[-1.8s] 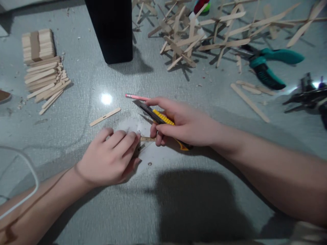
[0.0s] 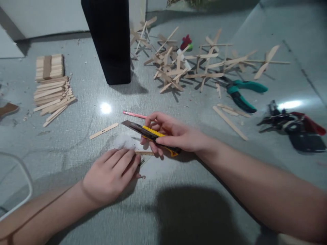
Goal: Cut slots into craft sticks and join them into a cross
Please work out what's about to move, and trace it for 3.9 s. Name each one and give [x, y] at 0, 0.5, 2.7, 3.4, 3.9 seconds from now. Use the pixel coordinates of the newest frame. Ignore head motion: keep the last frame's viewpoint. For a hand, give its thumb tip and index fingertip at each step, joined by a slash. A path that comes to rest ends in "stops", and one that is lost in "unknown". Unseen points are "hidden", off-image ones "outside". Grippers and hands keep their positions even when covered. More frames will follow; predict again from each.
yellow and black utility knife: [152, 136] [166, 128] [185, 152] [185, 135] [184, 134]
left hand: [140, 170]/[139, 157] [138, 169]/[140, 157] [135, 175]/[141, 163] [136, 177]/[143, 163] [137, 179]/[143, 162]
right hand: [153, 145]/[147, 128] [168, 118]/[145, 125] [162, 162]/[152, 156] [159, 145]/[148, 145] [155, 145]/[150, 146]

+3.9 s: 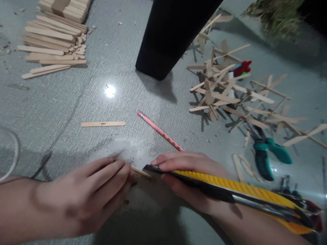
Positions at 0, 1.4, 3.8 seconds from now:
yellow and black utility knife: [220, 191] [210, 211] [201, 215]
left hand: [117, 199]/[134, 181] [120, 196]/[132, 180] [128, 190]/[132, 182]
right hand: [161, 173]/[158, 175] [152, 193]/[148, 187] [150, 198]/[140, 189]

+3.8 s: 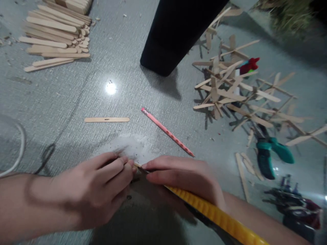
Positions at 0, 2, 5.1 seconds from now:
yellow and black utility knife: [204, 210] [202, 212] [214, 212]
right hand: [153, 193]/[143, 184] [152, 195]/[142, 185] [163, 188]/[155, 185]

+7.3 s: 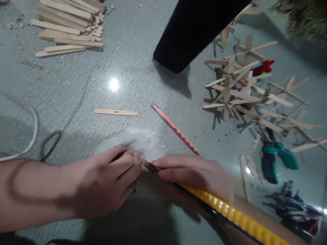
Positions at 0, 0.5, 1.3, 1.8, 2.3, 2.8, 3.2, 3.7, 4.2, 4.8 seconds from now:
yellow and black utility knife: [215, 206] [204, 208] [196, 210] [221, 204] [211, 207] [201, 209] [204, 207] [216, 202] [213, 204] [201, 212]
right hand: [165, 186]/[160, 179] [164, 186]/[152, 179] [164, 192]/[153, 184] [173, 186]/[162, 181] unknown

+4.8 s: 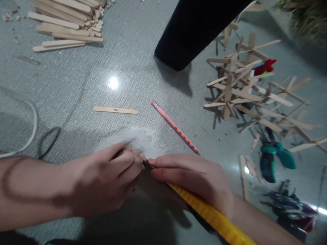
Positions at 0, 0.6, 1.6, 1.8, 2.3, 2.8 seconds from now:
yellow and black utility knife: [201, 211] [208, 208] [241, 195] [241, 193] [240, 194] [235, 199]
wooden craft stick: [142, 158] [141, 158] [145, 149] [145, 149] [144, 145] [147, 147]
left hand: [132, 183]/[140, 167] [132, 183]/[138, 167] [138, 178]/[140, 155] [135, 175]/[142, 157] [137, 170]/[139, 154] [140, 150]/[145, 152]
right hand: [158, 183]/[147, 179] [162, 183]/[153, 178] [178, 161]/[175, 164] [177, 161]/[174, 161] [178, 160]/[176, 162] [172, 165]/[171, 167]

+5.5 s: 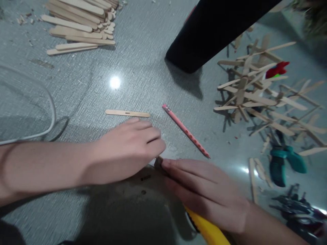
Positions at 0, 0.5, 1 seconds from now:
yellow and black utility knife: [197, 221] [179, 221] [181, 218]
left hand: [153, 149]/[152, 156] [162, 163]/[159, 173] unknown
right hand: [176, 186]/[165, 187] [178, 207]/[164, 214] [174, 200]/[166, 218]

